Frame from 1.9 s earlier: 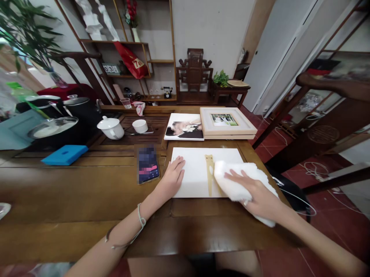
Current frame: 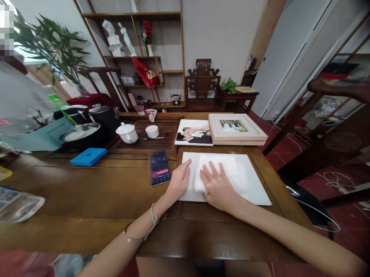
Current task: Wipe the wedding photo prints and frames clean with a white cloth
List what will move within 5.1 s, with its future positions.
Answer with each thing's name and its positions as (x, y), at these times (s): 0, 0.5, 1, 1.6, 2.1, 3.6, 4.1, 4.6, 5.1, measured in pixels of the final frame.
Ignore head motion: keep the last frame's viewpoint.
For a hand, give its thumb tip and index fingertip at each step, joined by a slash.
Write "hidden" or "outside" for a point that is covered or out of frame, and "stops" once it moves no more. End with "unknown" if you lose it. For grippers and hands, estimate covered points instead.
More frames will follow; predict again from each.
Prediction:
white cloth: (220, 175) (222, 174) (211, 159) (227, 188) (238, 161) (246, 174) (246, 186) (234, 162) (232, 190)
left hand: (190, 168)/(193, 161) (194, 176)/(199, 170) stops
right hand: (208, 192)/(198, 173) (223, 181)/(211, 172) (207, 164)/(199, 160) (238, 210)/(213, 190) (235, 172)/(224, 160) (239, 180)/(227, 163) (242, 202)/(222, 178) (225, 174)/(216, 158) (236, 206)/(212, 184)

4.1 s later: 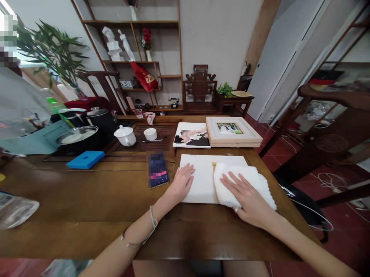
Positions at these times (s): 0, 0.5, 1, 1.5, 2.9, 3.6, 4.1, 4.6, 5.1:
white cloth: (243, 186) (231, 164) (229, 191) (216, 187) (205, 161) (254, 196) (242, 170) (247, 182) (251, 192)
right hand: (239, 203)/(220, 179) (223, 175)/(213, 159) (233, 206)/(209, 185) (213, 210)/(196, 188) (203, 164)/(194, 161) (261, 207)/(235, 189) (238, 184)/(221, 165) (242, 188)/(223, 169) (251, 204)/(224, 181)

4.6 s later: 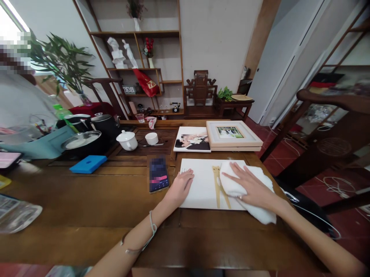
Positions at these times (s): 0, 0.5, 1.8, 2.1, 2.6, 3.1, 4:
white cloth: (247, 186) (252, 197) (223, 173) (225, 195) (216, 182) (222, 193) (237, 168)
left hand: (191, 180)/(196, 178) (191, 180)/(196, 179) (191, 180)/(196, 178) (191, 180)/(196, 178) (190, 175)/(194, 169) (194, 181)/(198, 173) (194, 183)/(197, 175)
right hand: (243, 193)/(224, 174) (252, 209)/(224, 186) (221, 181)/(206, 164) (222, 218)/(201, 191) (204, 197)/(196, 176) (219, 200)/(206, 185) (234, 177)/(223, 163)

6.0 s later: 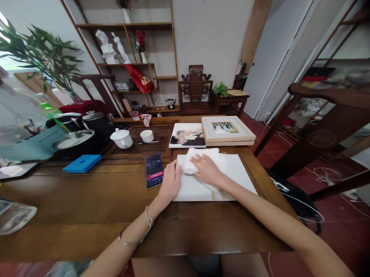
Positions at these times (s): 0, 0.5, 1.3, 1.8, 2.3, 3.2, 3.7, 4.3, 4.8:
white cloth: (203, 163) (240, 173) (223, 162) (233, 170) (239, 182) stops
large dark wedding print with white back: (210, 177) (210, 177) (213, 179) (211, 198) (195, 205) (190, 193) (188, 189) (185, 186) (183, 173)
left hand: (179, 167)/(180, 161) (181, 167)/(176, 159) (181, 165)/(178, 161) (170, 173)/(167, 173) (157, 145)/(153, 163) (183, 231)/(176, 216) unknown
right hand: (198, 173)/(189, 163) (243, 187)/(223, 172) (220, 176)/(207, 160) (240, 185)/(222, 174) (219, 214)/(209, 193) (209, 176)/(206, 182) (191, 150)/(186, 138) (190, 146)/(182, 138) (188, 134)/(184, 131)

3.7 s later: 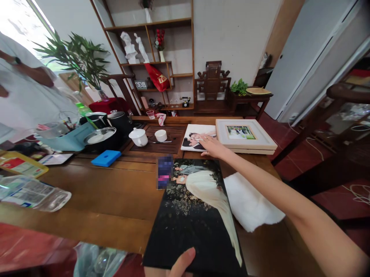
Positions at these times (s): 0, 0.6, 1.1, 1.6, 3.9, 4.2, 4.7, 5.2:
large dark wedding print with white back: (196, 201) (194, 197) (193, 185) (196, 160) (198, 150) stops
small white couple portrait print: (199, 138) (200, 137) (197, 132) (193, 128) (199, 134) stops
wooden frame with green garden wedding photo: (242, 133) (242, 133) (242, 133) (242, 133) (242, 133) (242, 133) (241, 133) (249, 118)
right hand: (202, 155)/(197, 142) (201, 150)/(194, 140) (200, 138)/(196, 134) (204, 132)/(199, 131) (206, 140)/(203, 134) (265, 132)/(266, 129) (262, 139)/(267, 137) (281, 131)/(279, 134)

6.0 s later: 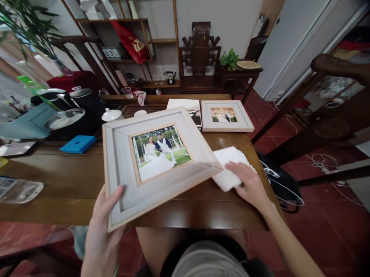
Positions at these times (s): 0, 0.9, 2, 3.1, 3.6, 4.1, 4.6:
white cloth: (232, 168) (269, 162) (237, 164) (232, 150) (242, 173) (209, 196) (208, 189)
wooden frame with green garden wedding photo: (159, 154) (206, 170) stops
left hand: (126, 184)/(122, 178) (182, 183)/(177, 180) (181, 174)/(189, 161) (180, 173)/(187, 158) (180, 172)/(186, 158) stops
right hand: (238, 182)/(224, 167) (268, 163)/(272, 157) (241, 174)/(235, 162) (225, 161)/(214, 146) (249, 189)/(219, 176) (206, 210)/(186, 194) (206, 211)/(183, 196)

